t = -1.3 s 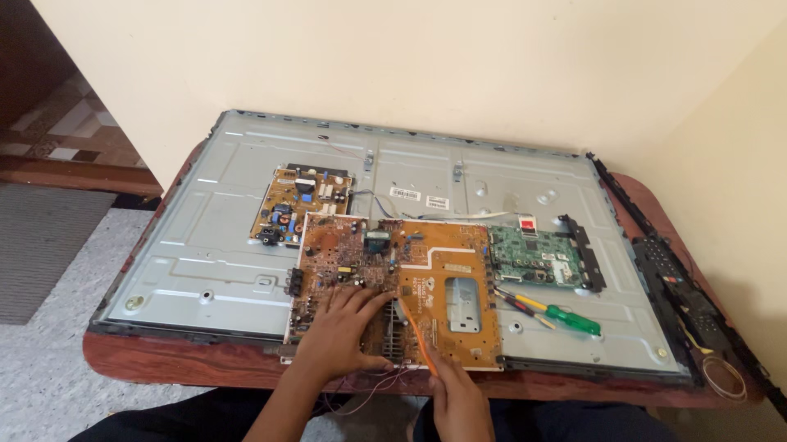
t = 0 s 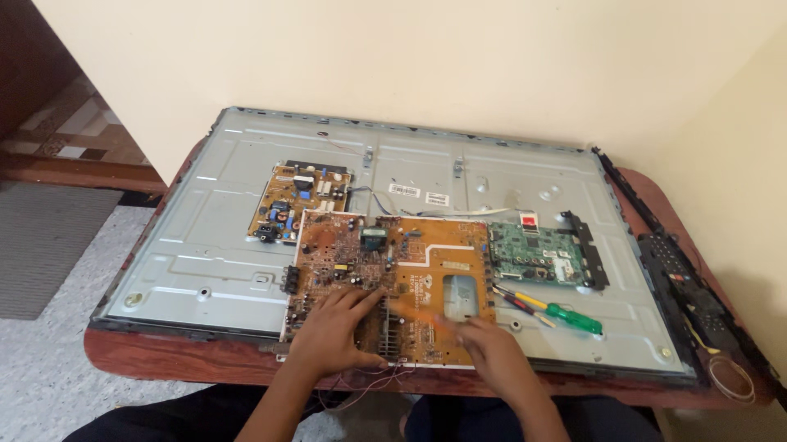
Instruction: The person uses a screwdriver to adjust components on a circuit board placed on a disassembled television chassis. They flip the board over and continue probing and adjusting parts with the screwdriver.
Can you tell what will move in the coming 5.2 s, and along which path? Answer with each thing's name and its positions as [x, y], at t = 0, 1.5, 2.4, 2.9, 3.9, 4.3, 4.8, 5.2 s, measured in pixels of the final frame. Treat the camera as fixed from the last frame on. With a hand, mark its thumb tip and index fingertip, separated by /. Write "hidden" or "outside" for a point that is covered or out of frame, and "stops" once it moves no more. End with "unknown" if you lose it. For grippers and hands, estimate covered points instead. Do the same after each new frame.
orange toothbrush: [421, 316] [462, 367] [437, 347] [427, 356] [427, 348] [458, 320] [423, 350] [438, 350]
left hand: [381, 368]/[378, 288] [394, 364]/[389, 280] [389, 359]/[382, 278] [384, 354]/[382, 276] [384, 349]/[393, 274] [385, 351]/[391, 275] [383, 359]/[388, 276] [378, 359]/[372, 283]
right hand: [461, 338]/[438, 315] [461, 377]/[453, 348] [462, 366]/[446, 347] [442, 379]/[432, 355] [447, 376]/[436, 357] [475, 347]/[463, 320] [445, 374]/[435, 358] [464, 370]/[453, 355]

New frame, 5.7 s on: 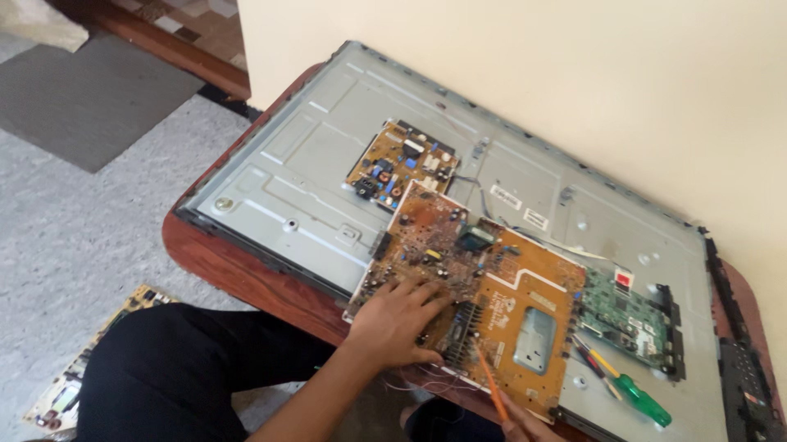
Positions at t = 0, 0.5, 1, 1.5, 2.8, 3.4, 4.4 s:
orange toothbrush: [494, 387] [492, 391] [504, 390] [501, 392] [432, 405] [421, 416] [424, 416]
left hand: [437, 364]/[447, 294] [437, 358]/[443, 299] [439, 361]/[443, 302] [440, 361]/[441, 305] [446, 366]/[446, 310] [458, 364]/[452, 304] [459, 362]/[454, 304]
right hand: [509, 406]/[505, 387] [512, 404]/[511, 384] [510, 403]/[513, 382] [505, 403]/[511, 379] [410, 437]/[442, 396] [398, 436]/[423, 397] outside/[431, 405]

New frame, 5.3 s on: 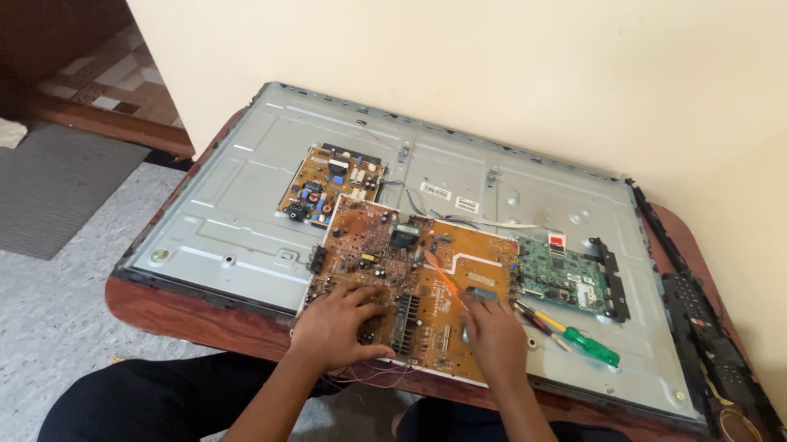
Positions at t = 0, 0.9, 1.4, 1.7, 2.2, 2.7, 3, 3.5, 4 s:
orange toothbrush: [448, 281] [471, 296] stops
green and yellow screwdriver: [572, 335] [572, 329] [627, 307] [468, 227] [344, 251] [350, 268] [347, 269] [348, 271] [351, 280]
left hand: [391, 357]/[384, 309] [396, 356]/[387, 308] [393, 325]/[387, 283] [378, 294]/[375, 274] [386, 354]/[390, 348] [388, 348]/[393, 343] [389, 348]/[392, 344] [387, 350]/[392, 345] [382, 340]/[382, 334]
right hand: [464, 315]/[464, 295] [577, 345]/[581, 323] [640, 312]/[684, 294] [458, 213]/[470, 170] [328, 247]/[314, 218] [336, 265]/[321, 242] [332, 267]/[316, 243] [332, 268]/[316, 246] [330, 280]/[309, 254]

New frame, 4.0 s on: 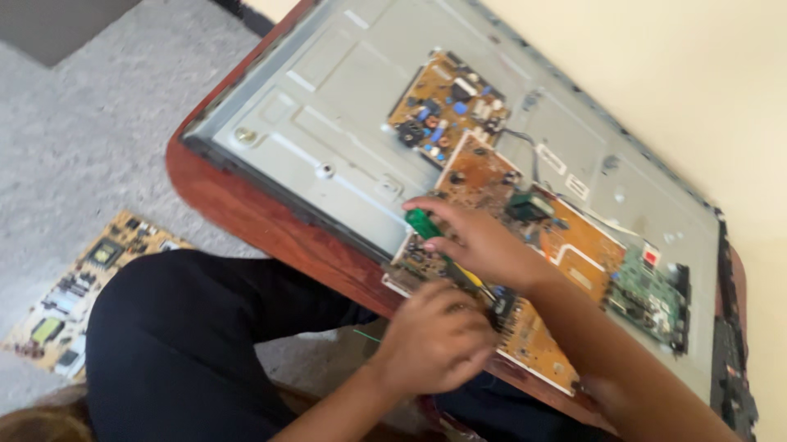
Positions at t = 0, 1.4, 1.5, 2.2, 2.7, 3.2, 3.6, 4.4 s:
green and yellow screwdriver: [445, 254] [451, 276] [452, 276] [451, 276] [472, 278] [444, 274] [452, 273] [427, 271]
left hand: [485, 351]/[488, 345] [406, 243]/[389, 244] [408, 244]/[389, 243] [400, 245]/[395, 238] [421, 235]/[407, 234] [407, 219]/[370, 245] [405, 243]/[398, 227] [401, 239]/[362, 264]
right hand: [422, 248]/[403, 205] [504, 339]/[523, 306] [505, 339]/[524, 306] [503, 340]/[523, 305] [504, 341]/[523, 307] [501, 340]/[522, 306] stops

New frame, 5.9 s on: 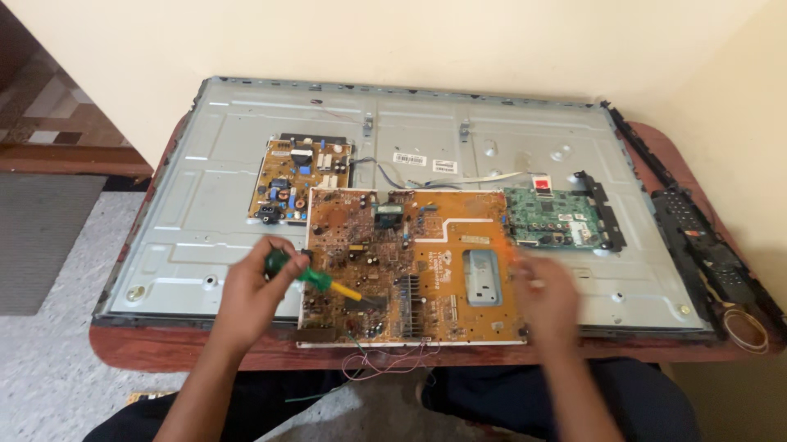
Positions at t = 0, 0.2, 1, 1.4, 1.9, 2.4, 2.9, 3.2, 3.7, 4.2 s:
orange toothbrush: [513, 254] [579, 241] [577, 261] stops
green and yellow screwdriver: [318, 280] [317, 256] [396, 222] [402, 191] [418, 185] [425, 187] [562, 139] [588, 224] [582, 248] [578, 253]
large brown circuit board: [411, 265] [411, 265] [411, 265] [414, 265] [422, 266] [423, 271] [414, 178] [464, 190] [485, 203] [486, 202]
left hand: [304, 260]/[295, 262] [295, 236]/[283, 238] [351, 297]/[315, 266] [339, 364]/[319, 368] [322, 332]/[330, 338] [321, 334]/[327, 340] [263, 210]/[248, 189] [333, 162]/[311, 108] [409, 208]/[349, 125] [397, 283]/[305, 228]
right hand: [521, 270]/[521, 259] [584, 273]/[591, 256] [401, 237]/[391, 212] [397, 203]/[403, 190] [411, 200]/[426, 186] [425, 206]/[425, 180] [526, 153]/[540, 139] [555, 230]/[564, 217] [553, 259]/[561, 239] [550, 261]/[560, 239]

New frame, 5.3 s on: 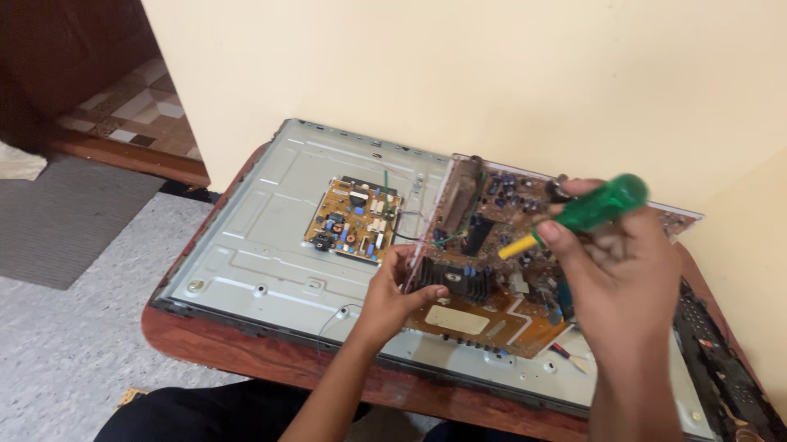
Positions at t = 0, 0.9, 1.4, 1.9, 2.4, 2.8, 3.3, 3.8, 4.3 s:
green and yellow screwdriver: [566, 221] [509, 218] [503, 210] [508, 217] [506, 212] [490, 210] [491, 210] [492, 214] [476, 234]
large brown circuit board: [523, 260] [526, 253] [526, 254] [524, 252] [524, 252] [523, 251] [526, 251] [527, 252] [507, 244]
right hand: [547, 224]/[567, 191] [501, 223]/[534, 177] [491, 218]/[519, 155] [512, 223]/[522, 159] [503, 213]/[514, 160] [509, 181]/[495, 152] [512, 178]/[496, 146] [504, 177]/[497, 147] [499, 164]/[490, 186]

